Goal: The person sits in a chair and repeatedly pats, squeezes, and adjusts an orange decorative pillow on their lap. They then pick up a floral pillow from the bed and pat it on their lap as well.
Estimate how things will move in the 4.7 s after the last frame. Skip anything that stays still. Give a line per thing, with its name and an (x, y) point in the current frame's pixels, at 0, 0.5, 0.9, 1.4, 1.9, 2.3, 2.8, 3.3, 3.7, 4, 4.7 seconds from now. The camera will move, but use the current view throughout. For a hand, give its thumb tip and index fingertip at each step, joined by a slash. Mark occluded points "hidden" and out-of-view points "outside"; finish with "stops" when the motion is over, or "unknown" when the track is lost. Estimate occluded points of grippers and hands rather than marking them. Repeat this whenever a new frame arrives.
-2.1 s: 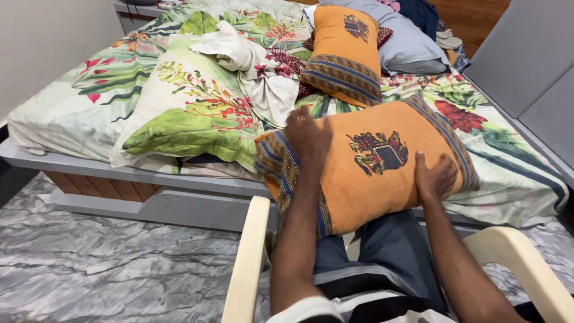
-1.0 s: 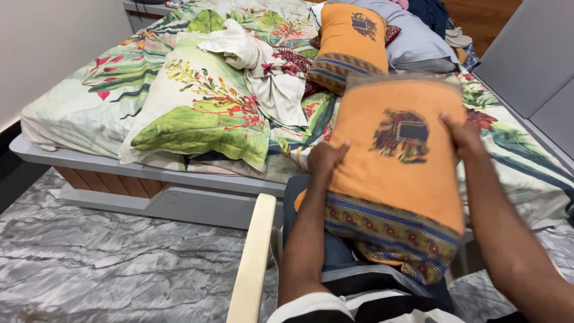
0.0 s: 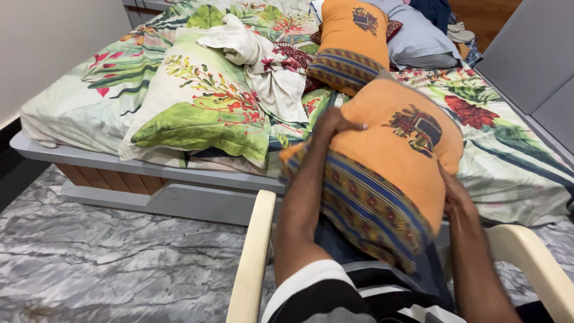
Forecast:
orange elephant-print pillow: (384, 161) (380, 173) (383, 176) (380, 180) (377, 178) (361, 159) stops
left hand: (363, 130)/(342, 119) (361, 118)/(350, 100) (379, 135)/(370, 126) (345, 129)/(315, 124) (314, 123)/(299, 129) (293, 93)/(277, 89) (363, 131)/(348, 114) (326, 131)/(300, 117) (366, 156)/(351, 136) (344, 163)/(321, 140) (379, 119)/(353, 104)
right hand: (436, 161)/(420, 162) (403, 217)/(388, 226) (372, 123)/(368, 127) (419, 139)/(432, 136) (445, 144)/(478, 156) (429, 131)/(457, 125) (364, 137)/(371, 124) (432, 147)/(451, 139) (367, 163)/(373, 144) (386, 172)/(403, 152) (373, 131)/(375, 125)

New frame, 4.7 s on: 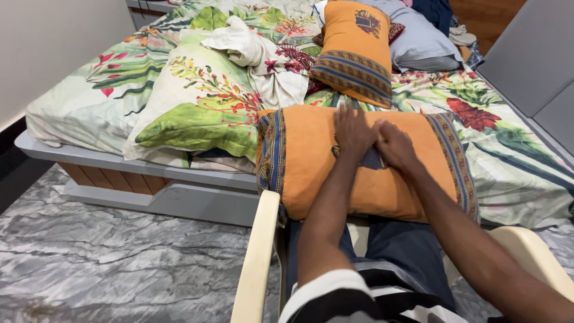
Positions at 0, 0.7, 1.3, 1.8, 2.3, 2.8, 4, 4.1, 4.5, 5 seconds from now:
orange elephant-print pillow: (366, 163) (363, 162) (388, 141) (384, 166) (384, 160) (394, 176) (402, 167) (394, 162) (382, 166) (377, 172)
left hand: (383, 120)/(357, 105) (315, 117)/(280, 116) (307, 126)/(293, 130) (358, 115)/(331, 96) (369, 124)/(340, 122) (361, 139)/(333, 149) (379, 138)/(356, 137) (375, 124)/(357, 125) (341, 91)/(324, 80) (381, 144)/(368, 129)
right hand: (377, 132)/(379, 126) (447, 137)/(464, 155) (487, 66)/(488, 66) (426, 154)/(458, 157) (432, 160)/(425, 156) (443, 145)/(434, 152) (449, 179)/(444, 175) (443, 174)/(438, 169) (402, 218)/(397, 219) (387, 144)/(393, 130)

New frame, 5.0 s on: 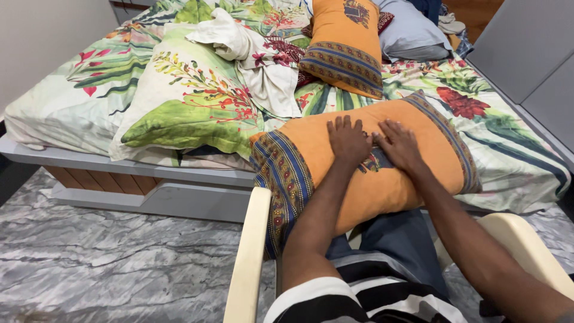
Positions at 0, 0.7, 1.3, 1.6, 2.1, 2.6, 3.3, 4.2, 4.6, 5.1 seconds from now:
left hand: (370, 137)/(356, 122) (327, 134)/(284, 124) (302, 88)/(293, 80) (359, 123)/(345, 111) (332, 121)/(308, 112) (366, 137)/(353, 123) (375, 157)/(360, 138) (322, 138)/(286, 125) (342, 132)/(309, 119) (339, 133)/(309, 121)
right hand: (375, 136)/(381, 122) (436, 132)/(456, 151) (450, 140)/(464, 145) (363, 126)/(362, 113) (417, 128)/(425, 121) (370, 142)/(372, 127) (370, 159)/(370, 144) (427, 159)/(442, 150) stops

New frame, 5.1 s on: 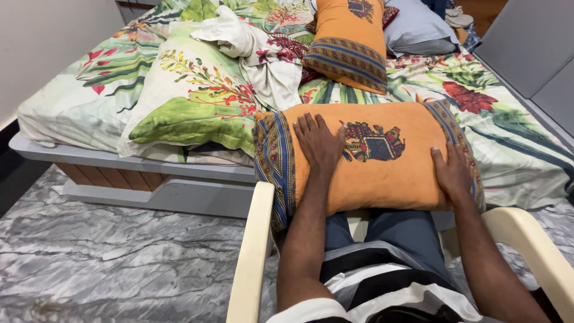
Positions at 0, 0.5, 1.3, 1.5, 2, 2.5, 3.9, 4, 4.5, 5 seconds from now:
left hand: (343, 127)/(313, 115) (343, 129)/(323, 113) (363, 109)/(339, 93) (356, 118)/(335, 110) (322, 122)/(297, 111) (365, 151)/(343, 131) (342, 153)/(322, 141) (378, 161)/(358, 140) (329, 142)/(299, 127) (347, 122)/(324, 107)
right hand: (433, 149)/(450, 141) (349, 132)/(353, 116) (367, 111)/(366, 99) (351, 124)/(354, 109) (422, 121)/(434, 116) (379, 151)/(385, 135) (441, 160)/(450, 153) (417, 155)/(425, 143) (436, 149)/(450, 143) (384, 125)/(392, 114)

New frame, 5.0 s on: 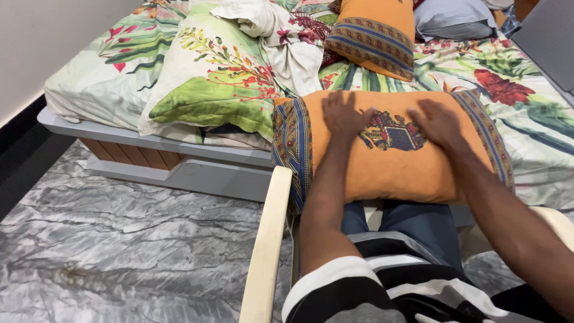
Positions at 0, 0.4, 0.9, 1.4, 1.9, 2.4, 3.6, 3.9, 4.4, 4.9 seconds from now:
orange elephant-print pillow: (391, 147) (388, 149) (393, 149) (391, 146) (389, 149) (393, 146) (454, 77) stops
green and white floral pillow: (218, 73) (218, 73) (218, 73) (218, 73) (218, 73) (218, 73) (218, 73) (218, 73) (211, 69) (251, 93)
left hand: (373, 108)/(349, 91) (325, 110)/(289, 116) (310, 108)/(299, 119) (290, 97)/(303, 102) (314, 100)/(286, 111) (322, 115)/(303, 125) (323, 83)/(290, 92) (270, 85)/(239, 117) (258, 82)/(253, 104) (356, 61)/(348, 55)
right hand: (412, 112)/(421, 101) (472, 124)/(489, 128) (482, 134)/(503, 157) (471, 143)/(497, 147) (483, 149)/(519, 175) (489, 165)/(464, 163) (422, 87)/(415, 97) (405, 110)/(397, 115) (393, 120)/(382, 127) (394, 111)/(371, 121)

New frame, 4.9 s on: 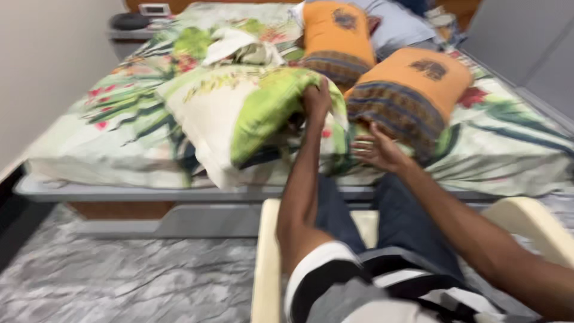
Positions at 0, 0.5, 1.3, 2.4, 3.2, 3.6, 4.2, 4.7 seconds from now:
green and white floral pillow: (247, 117) (304, 135) (402, 143) (376, 139) (461, 70) (409, 89) (404, 116) (412, 98)
crumpled white floral cloth: (240, 49) (240, 49) (329, 81) (309, 69) (330, 66) (320, 100) (306, 114) (305, 40)
left hand: (338, 77)/(330, 72) (427, 121)/(421, 125) (328, 109)/(306, 110) (287, 85)/(287, 89) (365, 78)/(373, 77) (393, 97)/(382, 98) (279, 104)/(271, 112) (300, 20)/(290, 17)
right hand: (379, 118)/(359, 130) (417, 114)/(395, 123) (447, 78)/(456, 81) (481, 134)/(486, 148) outside (443, 40)/(470, 29) (409, 152)/(421, 150) (417, 139)/(423, 138)

